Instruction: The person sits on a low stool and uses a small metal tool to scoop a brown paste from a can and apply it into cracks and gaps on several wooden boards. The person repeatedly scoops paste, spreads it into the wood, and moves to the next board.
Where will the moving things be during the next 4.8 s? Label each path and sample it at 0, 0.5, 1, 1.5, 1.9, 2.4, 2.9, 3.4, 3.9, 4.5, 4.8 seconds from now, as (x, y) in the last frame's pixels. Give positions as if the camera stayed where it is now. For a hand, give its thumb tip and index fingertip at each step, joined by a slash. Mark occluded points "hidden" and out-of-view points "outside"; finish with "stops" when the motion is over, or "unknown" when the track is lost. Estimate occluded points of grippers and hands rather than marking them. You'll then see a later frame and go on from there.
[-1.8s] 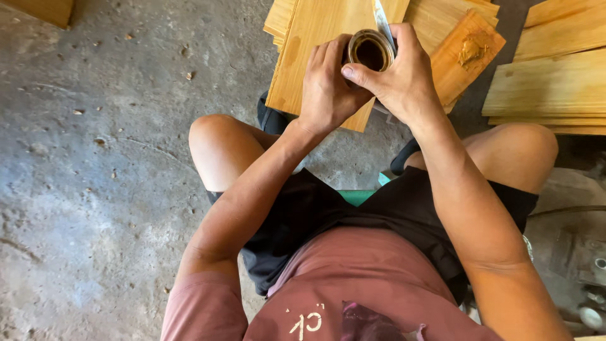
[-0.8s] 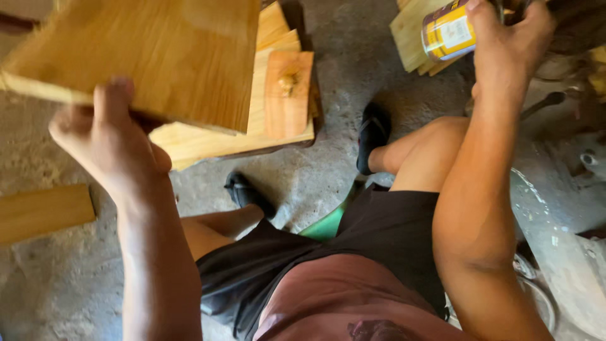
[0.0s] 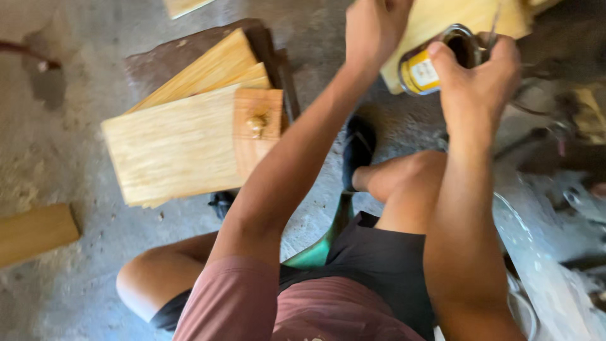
yellow-labelled paste can: (436, 63) (367, 77) (340, 81) (325, 80) (323, 80) (330, 75) (367, 68) (375, 67) (403, 83) (242, 205) (259, 196)
small metal knife: (493, 28) (397, 34) (358, 38) (336, 34) (333, 33) (343, 28) (364, 35) (382, 41) (322, 107) (245, 191) (287, 191)
small wooden palette with putty: (258, 131) (258, 131) (258, 131) (258, 131) (258, 131) (265, 96) (222, 58) hidden hidden hidden hidden
cracked wooden board: (185, 147) (214, 135) (205, 125) (201, 124) (206, 126) (209, 116) stops
right hand: (436, 47)/(470, 43) (364, 60)/(388, 54) (332, 67)/(357, 56) (321, 71)/(340, 58) (317, 67)/(341, 55) (329, 66)/(349, 53) (362, 46)/(396, 41) (403, 52)/(429, 45) (406, 42)/(437, 36) (260, 215)/(257, 178) (314, 191)/(300, 182)

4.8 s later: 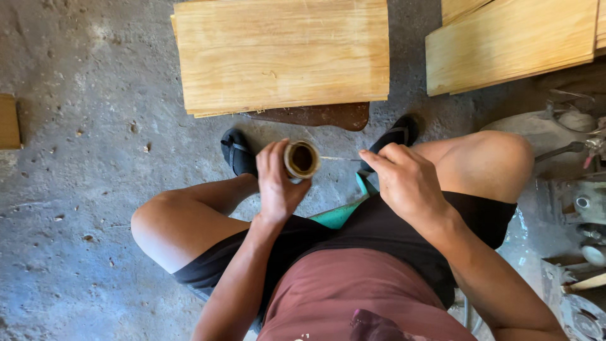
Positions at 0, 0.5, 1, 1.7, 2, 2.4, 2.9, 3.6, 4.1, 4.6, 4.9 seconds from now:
yellow-labelled paste can: (301, 160) (298, 161) (286, 120) (300, 151) (240, 121) (241, 117) (246, 149) (210, 109) (298, 130) (309, 128) (273, 105)
small metal knife: (345, 159) (340, 149) (371, 101) (336, 100) (321, 99) (338, 77) (327, 92) (310, 93) (298, 107) (305, 110) (342, 92)
cracked wooden board: (282, 54) (282, 54) (282, 54) (282, 54) (282, 54) (300, 45) (289, 55) stops
left hand: (306, 174)/(287, 140) (301, 178)/(286, 138) (293, 147)/(273, 97) (302, 171)/(285, 128) (257, 140)/(219, 107) (260, 127)/(229, 109) (260, 164)/(231, 136) (236, 121)/(186, 98) (298, 147)/(269, 109) (313, 147)/(288, 108) (287, 123)/(251, 87)
right hand: (377, 165)/(364, 153) (361, 158)/(353, 148) (389, 107)/(386, 103) (318, 150)/(310, 143) (344, 103)/(345, 103) (352, 85)/(355, 78) (343, 96)/(341, 91) (325, 103)/(314, 92) (291, 154)/(301, 112) (299, 153)/(314, 111) (341, 119)/(354, 88)

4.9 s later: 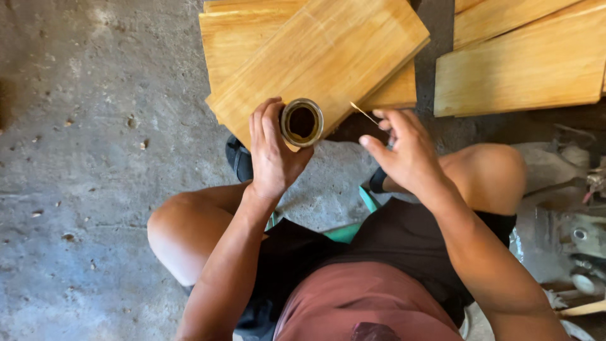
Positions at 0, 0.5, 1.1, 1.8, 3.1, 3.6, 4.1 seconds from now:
yellow-labelled paste can: (301, 122) (293, 107) (290, 119) (295, 119) (296, 98) (299, 99) (297, 102)
small metal knife: (366, 115) (420, 38) (453, 31) (440, 27) (395, 108) (340, 104) (333, 98)
cracked wooden board: (320, 64) (319, 82) (319, 77) (316, 78) (306, 77) stops
left hand: (310, 141)/(283, 103) (314, 124)/(269, 90) (315, 138)/(268, 105) (316, 130)/(275, 102) (308, 118)/(279, 79) stops
right hand: (363, 141)/(379, 112) (416, 58)/(430, 42) (417, 61)/(428, 54) (403, 55)/(436, 52) (408, 130)/(404, 114) (368, 113)/(339, 108) (348, 91)/(355, 92)

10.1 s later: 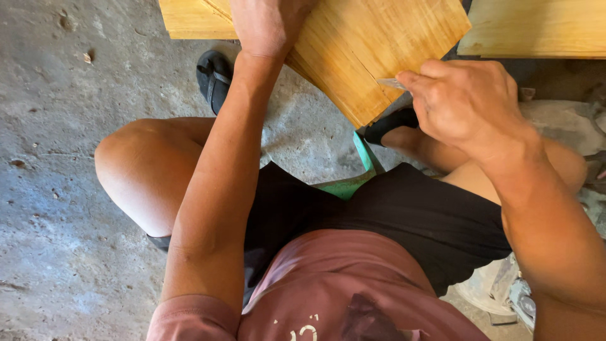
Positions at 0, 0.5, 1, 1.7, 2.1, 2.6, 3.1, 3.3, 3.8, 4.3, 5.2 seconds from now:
small metal knife: (395, 83) (401, 94) (397, 102) (418, 78) (412, 109) (390, 103) (392, 98) (409, 88) (455, 61) (462, 50) (414, 68)
cracked wooden board: (355, 38) (355, 38) (355, 38) (355, 38) (355, 38) (345, 23) (347, 27) (349, 26) (361, 18) stops
right hand: (415, 89)/(405, 78) (417, 95)/(406, 84) (414, 103)/(399, 89) (429, 83)/(428, 72) (426, 115)/(425, 111) (411, 126)/(403, 101) (398, 129)/(400, 99) (399, 123)/(407, 101) (453, 78)/(462, 60) (460, 68)/(472, 47) (420, 87)/(424, 69)

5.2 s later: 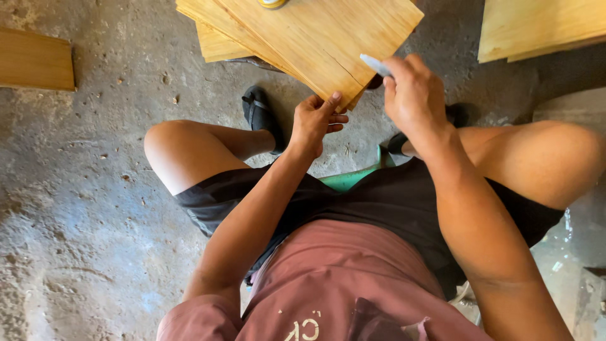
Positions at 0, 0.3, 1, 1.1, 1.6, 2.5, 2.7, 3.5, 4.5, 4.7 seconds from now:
yellow-labelled paste can: (272, 3) (272, 3) (272, 3) (272, 3) (272, 3) (272, 3) (272, 3) outside outside outside
small metal knife: (376, 65) (396, 46) (328, 75) (327, 81) (346, 76) (371, 55) (376, 53) (564, 5) outside outside
cracked wooden board: (312, 33) (307, 33) (313, 50) (308, 52) (289, 34) stops
left hand: (337, 93)/(338, 103) (330, 101)/(329, 111) (315, 110)/(306, 109) (314, 110)/(304, 109) (307, 101)/(283, 77) (328, 132)/(315, 127) (313, 111)/(278, 94) outside outside outside
right hand: (385, 80)/(384, 64) (398, 58)/(407, 54) (348, 79)/(332, 66) (348, 86)/(330, 76) (364, 79)/(356, 67) (385, 68)/(383, 58) (387, 66)/(388, 56) (571, 35)/(575, 28) outside outside

